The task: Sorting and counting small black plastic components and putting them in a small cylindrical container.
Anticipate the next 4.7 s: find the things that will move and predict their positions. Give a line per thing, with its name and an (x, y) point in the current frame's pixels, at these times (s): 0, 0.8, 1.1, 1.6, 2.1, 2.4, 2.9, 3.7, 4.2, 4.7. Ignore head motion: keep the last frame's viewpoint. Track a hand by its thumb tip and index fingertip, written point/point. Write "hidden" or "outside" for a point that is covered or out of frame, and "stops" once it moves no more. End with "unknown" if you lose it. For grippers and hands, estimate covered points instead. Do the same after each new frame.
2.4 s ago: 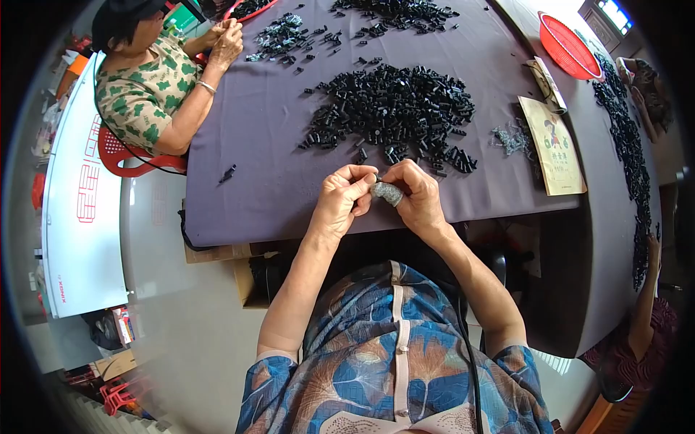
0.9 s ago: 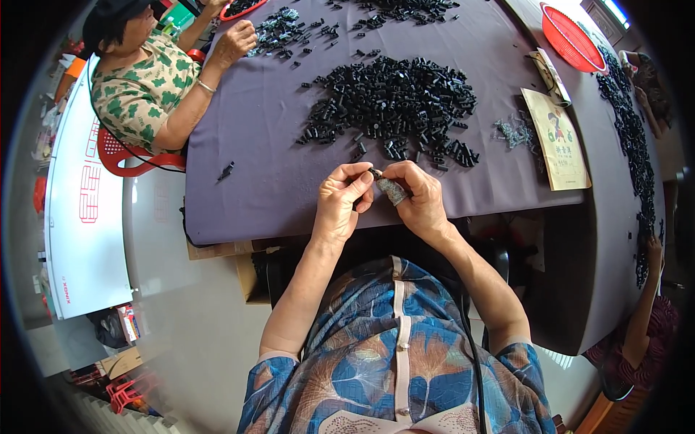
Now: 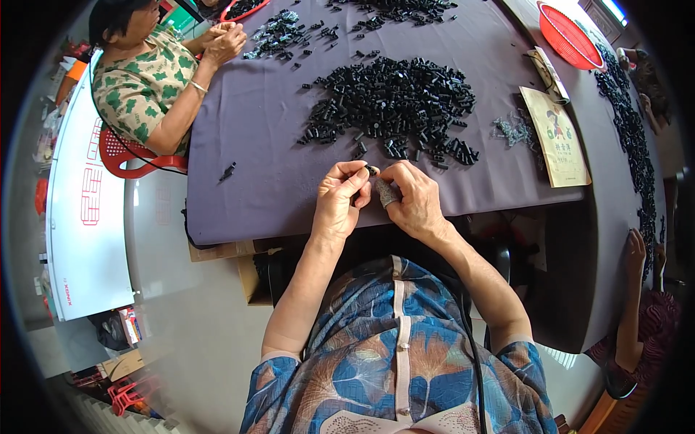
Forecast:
small black plastic component: (371, 170) (353, 166) (345, 167) (347, 166) (345, 167) (347, 168) stops
left hand: (361, 169)/(361, 164) (344, 167)/(347, 156) stops
right hand: (390, 192)/(387, 178) (423, 174)/(417, 160) (431, 168)/(422, 153) (419, 148)/(406, 145) (453, 152)/(435, 136) (441, 161)/(423, 146) (389, 158)/(380, 146) (382, 147)/(372, 140) (383, 148)/(372, 141) (373, 148)/(368, 144)

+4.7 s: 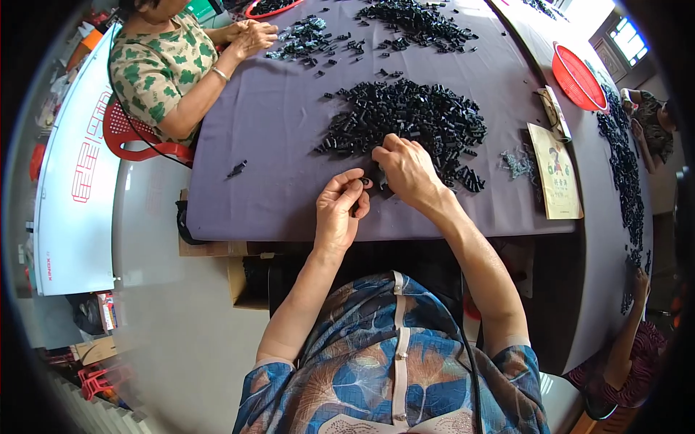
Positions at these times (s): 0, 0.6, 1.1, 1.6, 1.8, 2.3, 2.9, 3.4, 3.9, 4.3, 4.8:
small black plastic component: (365, 182) (373, 184) (375, 186) (376, 186) (376, 187) (375, 186) (378, 187) (379, 188) (378, 186) stops
left hand: (356, 181)/(359, 171) (366, 184)/(367, 175) (368, 184)/(370, 175) (369, 185)/(370, 174) (369, 185)/(371, 175) (368, 185)/(370, 176) (368, 185)/(373, 178) (370, 185)/(374, 177) (371, 183)/(373, 175) (370, 184)/(370, 174) (365, 183)/(366, 175)
right hand: (386, 165)/(382, 160) (396, 198)/(392, 185) (385, 197)/(388, 190) (391, 203)/(390, 194) (391, 204)/(390, 194) (395, 206)/(386, 196) (396, 207)/(388, 198) (399, 206)/(390, 196) (400, 202)/(392, 192) (391, 198)/(392, 190) (387, 199)/(387, 182)

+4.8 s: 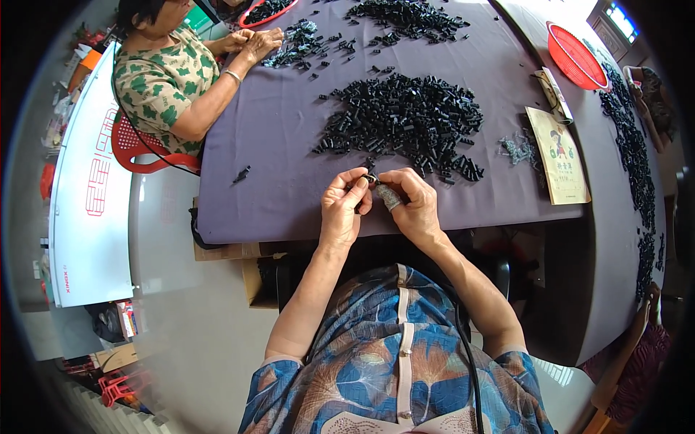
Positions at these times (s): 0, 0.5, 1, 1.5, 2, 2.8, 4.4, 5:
small black plastic component: (371, 179) (370, 177) (374, 180) (376, 181) (377, 185) (376, 184) (379, 192) (382, 193)
left hand: (363, 179)/(363, 170) (363, 178)/(363, 169) (366, 180)/(367, 171) (370, 181)/(372, 174) (372, 185)/(373, 177) (369, 184)/(369, 176) (374, 187)/(372, 168) (375, 190)/(377, 171)
right hand: (386, 193)/(384, 176) (389, 189)/(383, 174) (387, 195)/(385, 183) (389, 195)/(389, 186) (391, 197)/(389, 190) (386, 199)/(387, 188) (372, 208)/(375, 180) (375, 207)/(377, 187)

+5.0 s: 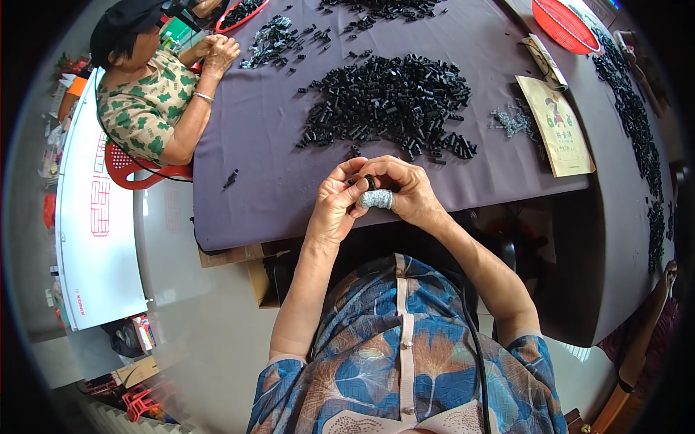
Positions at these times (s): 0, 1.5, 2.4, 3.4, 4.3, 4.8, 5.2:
small black plastic component: (370, 182) (372, 175) (240, 278) hidden hidden hidden hidden
left hand: (363, 179)/(364, 159) (366, 177)/(373, 165) (232, 263)/(234, 255) (319, 168)/(315, 144) (318, 169)/(327, 163) (321, 142)/(333, 138) (304, 140)/(312, 134)
right hand: (364, 197)/(365, 176) (365, 198)/(362, 165) (381, 183)/(370, 168) (374, 195)/(364, 179) stops

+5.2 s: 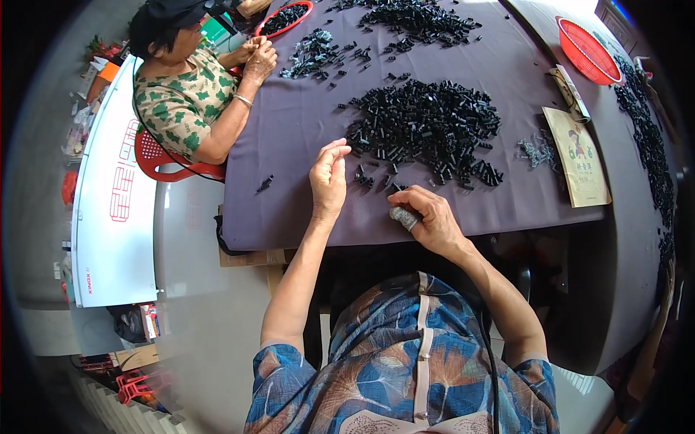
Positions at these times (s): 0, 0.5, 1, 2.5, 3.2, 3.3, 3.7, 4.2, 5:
handful of small black plastic components: hidden hidden (372, 152) (372, 136) (357, 159) (360, 164) (339, 164) (382, 165) (404, 163)
left hand: (342, 154)/(349, 149) (390, 148)/(390, 139) (384, 145)/(387, 139) (384, 135)/(378, 133) (367, 153)/(372, 151) (372, 156)/(375, 154) (352, 159)/(354, 155) (393, 168)/(385, 161) (410, 166)/(407, 159)

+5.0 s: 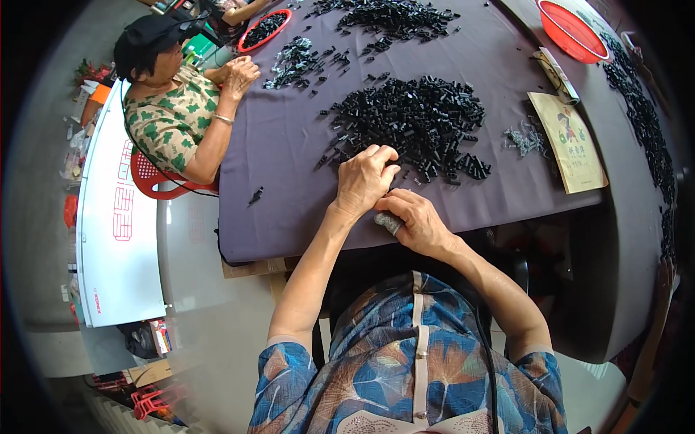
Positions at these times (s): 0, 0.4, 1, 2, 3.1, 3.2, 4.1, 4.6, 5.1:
handful of small black plastic components: (389, 164) hidden hidden hidden hidden hidden (349, 198) (362, 188) (369, 185)
left hand: (395, 166)/(391, 159) (409, 161)/(395, 157) (413, 162)/(397, 158) (323, 171)/(330, 168) (360, 166)/(361, 166) (349, 163)/(354, 162) (363, 186)/(360, 183) (371, 186)/(366, 178) (368, 185)/(366, 180)
right hand: (396, 221)/(380, 208) (397, 221)/(384, 209) (401, 221)/(386, 209) (400, 224)/(380, 209) (399, 225)/(379, 211) (399, 225)/(378, 211) (396, 241)/(377, 224) stops

